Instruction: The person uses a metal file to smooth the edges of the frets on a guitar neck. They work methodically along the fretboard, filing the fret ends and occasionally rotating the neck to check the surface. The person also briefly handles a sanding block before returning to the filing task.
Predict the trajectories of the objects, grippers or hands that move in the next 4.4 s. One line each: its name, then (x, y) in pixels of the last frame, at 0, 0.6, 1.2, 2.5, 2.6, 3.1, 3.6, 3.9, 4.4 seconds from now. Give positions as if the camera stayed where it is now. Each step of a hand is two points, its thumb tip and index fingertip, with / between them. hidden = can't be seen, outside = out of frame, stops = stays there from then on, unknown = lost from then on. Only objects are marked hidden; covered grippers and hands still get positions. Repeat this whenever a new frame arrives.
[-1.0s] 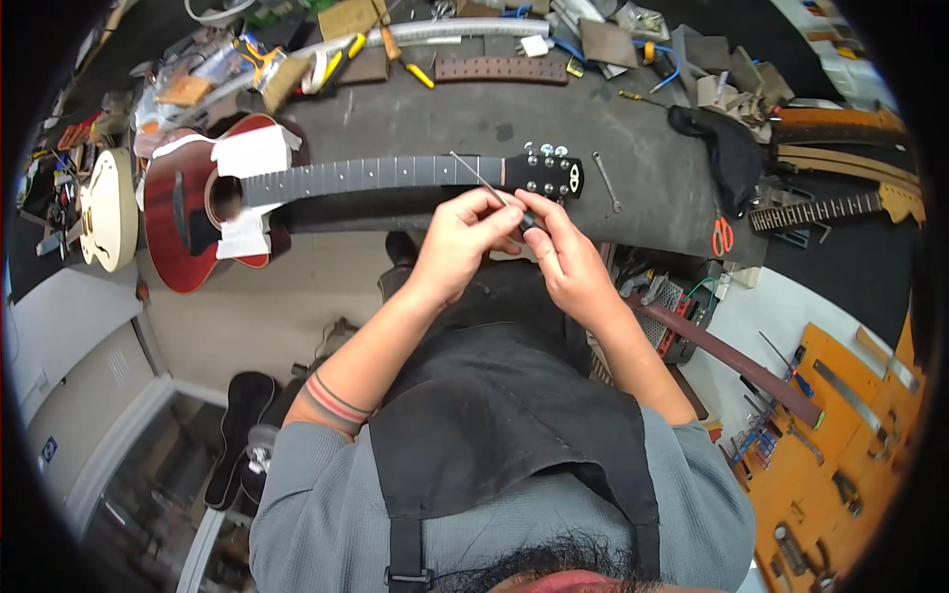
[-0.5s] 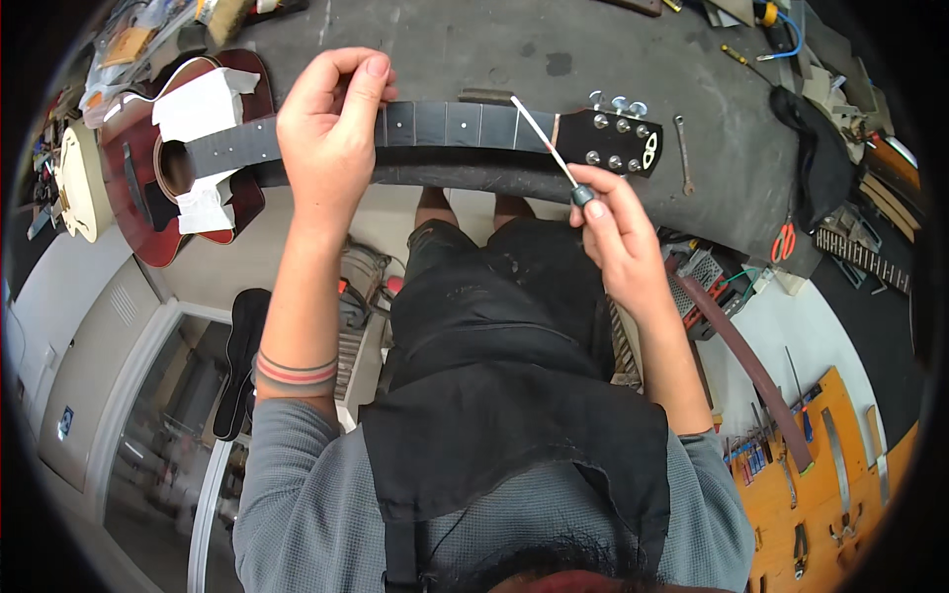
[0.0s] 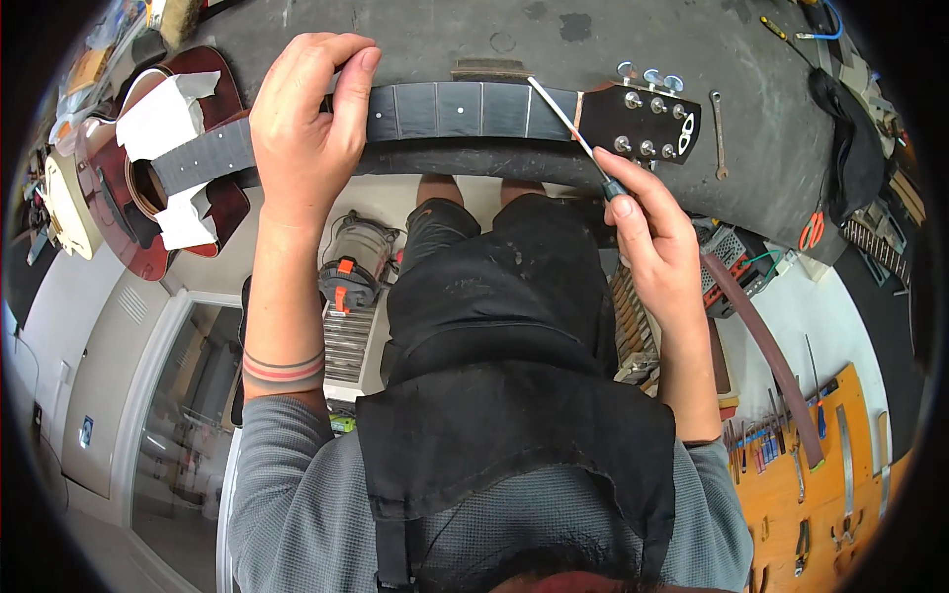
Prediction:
thin metal file with black handle: (580, 141) (556, 113) (561, 120) (540, 121) (543, 134) (541, 142) (513, 104) (546, 152) (531, 123)
left hand: (371, 51)/(365, 49) (385, 51)/(379, 46) (388, 53)/(384, 43) (358, 51)/(356, 39) (350, 51)/(350, 36) (348, 51)/(351, 29) stops
right hand: (613, 200)/(599, 156) (598, 185)/(582, 137) (598, 199)/(579, 137) (570, 192)/(556, 132) (571, 201)/(559, 150) (568, 205)/(553, 149) (563, 183)/(530, 116) (573, 216)/(559, 167) (566, 200)/(547, 139)

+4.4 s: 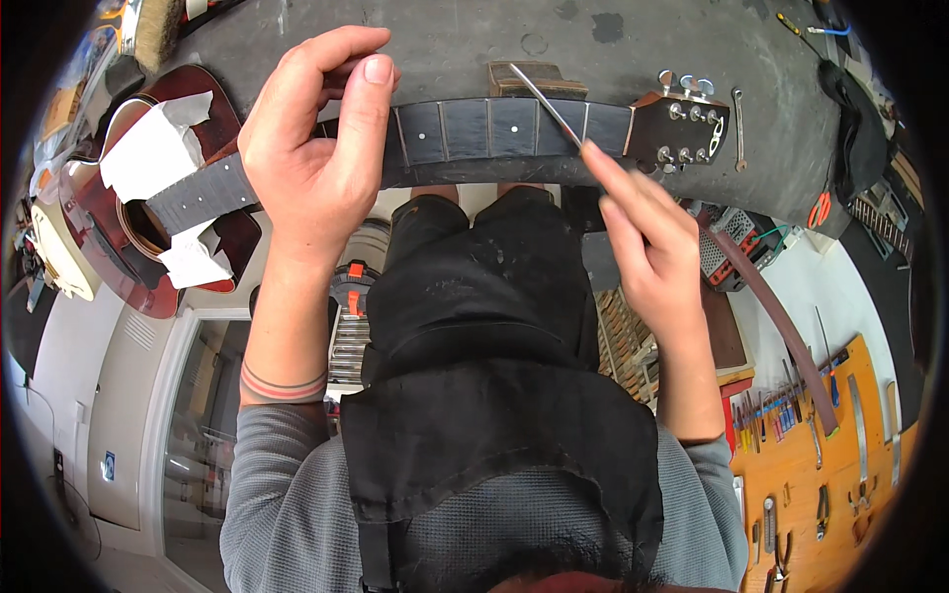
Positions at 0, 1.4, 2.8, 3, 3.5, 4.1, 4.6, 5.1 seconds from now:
thin metal file with black handle: (571, 133) (527, 127) (524, 123) (545, 156) (518, 170) (484, 130) (472, 128) (498, 150)
left hand: (370, 63)/(372, 33) (313, 60)/(313, 31) (310, 63)/(312, 30) (310, 64)/(312, 31) (310, 66)/(313, 33) (313, 68)/(317, 34) (303, 69)/(310, 34) (306, 71)/(313, 35)
right hand: (608, 211)/(591, 152) (570, 208)/(551, 150) (568, 203)/(549, 146) (573, 218)/(554, 158) (553, 231)/(534, 178) (529, 212)/(502, 145) (521, 211)/(490, 146) (527, 225)/(512, 162)

